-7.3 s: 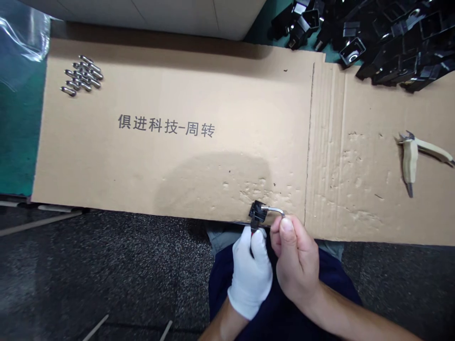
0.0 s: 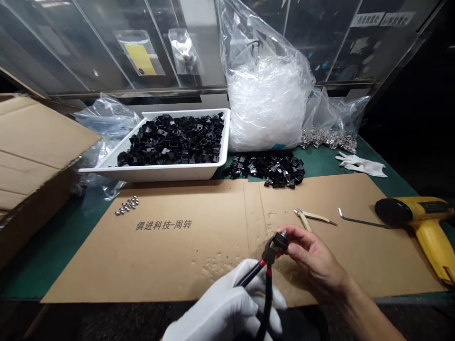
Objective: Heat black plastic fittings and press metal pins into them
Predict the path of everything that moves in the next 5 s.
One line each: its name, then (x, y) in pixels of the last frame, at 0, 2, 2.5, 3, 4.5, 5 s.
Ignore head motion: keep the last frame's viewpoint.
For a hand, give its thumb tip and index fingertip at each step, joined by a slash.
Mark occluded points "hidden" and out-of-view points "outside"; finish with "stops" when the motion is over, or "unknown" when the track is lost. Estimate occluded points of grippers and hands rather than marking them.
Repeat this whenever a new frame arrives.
black plastic fitting with metal pin: (280, 242) (249, 234) (223, 220) (211, 219) stops
red and black handled pliers: (264, 272) (235, 255) (213, 239) (204, 240) stops
yellow heat gun: (423, 218) hidden hidden (343, 250) (317, 257) (314, 256)
left hand: (260, 320)/(275, 295) (241, 258)/(246, 264) (217, 241)/(225, 249) (208, 242)/(216, 241) (209, 238)/(212, 235) (210, 238)/(214, 235)

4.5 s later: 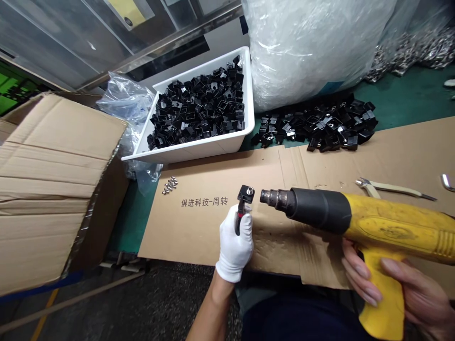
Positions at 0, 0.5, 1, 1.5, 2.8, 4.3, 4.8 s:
red and black handled pliers: (240, 214) (240, 213) (241, 213) (241, 213) (244, 212) (246, 210) (248, 210)
left hand: (247, 216)/(249, 211) (248, 216)/(251, 211) (249, 215)/(250, 210) (250, 216)/(250, 210) (251, 214)/(251, 210) (253, 212)/(253, 208) (250, 210)/(260, 217)

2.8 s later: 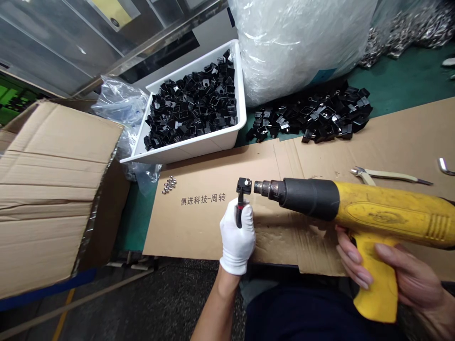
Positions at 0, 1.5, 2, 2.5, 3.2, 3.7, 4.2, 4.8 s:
red and black handled pliers: (240, 207) (242, 204) (243, 205) (243, 206) (249, 208) stops
left hand: (247, 208)/(248, 205) (249, 206)/(249, 203) (244, 204)/(256, 211) (244, 205)/(257, 213) (247, 206)/(263, 217) stops
right hand: (373, 244)/(343, 235) (379, 244)/(347, 238) (379, 246)/(345, 236) (378, 245)/(342, 232) (381, 240)/(345, 229) (385, 240)/(348, 230) (386, 239)/(349, 228) (389, 242)/(350, 230)

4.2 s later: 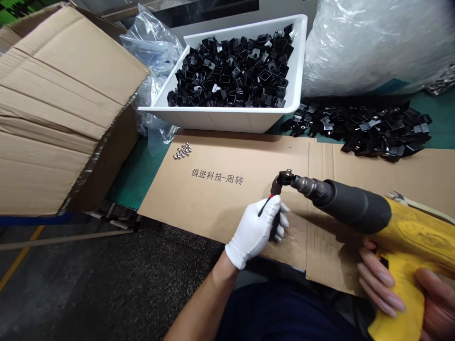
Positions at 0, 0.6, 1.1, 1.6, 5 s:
black plastic fitting with metal pin: (286, 177) (287, 177) (287, 177) (285, 177) (275, 192)
red and black handled pliers: (273, 198) (274, 198) (274, 198) (273, 198) (261, 213)
left hand: (278, 196)/(287, 213) (282, 197)/(288, 213) (284, 197)/(288, 213) (281, 197)/(288, 213) (253, 199)/(275, 237)

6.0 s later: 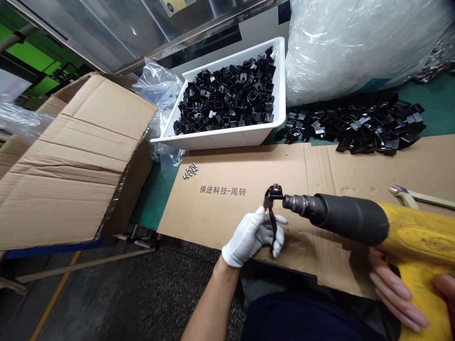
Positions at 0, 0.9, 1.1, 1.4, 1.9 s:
black plastic fitting with metal pin: (276, 191) (279, 192) (280, 193) (280, 193) (266, 189)
left hand: (262, 207)/(286, 223) (267, 210)/(287, 220) (268, 211)/(287, 220) (269, 211)/(287, 220) (266, 215)/(265, 208)

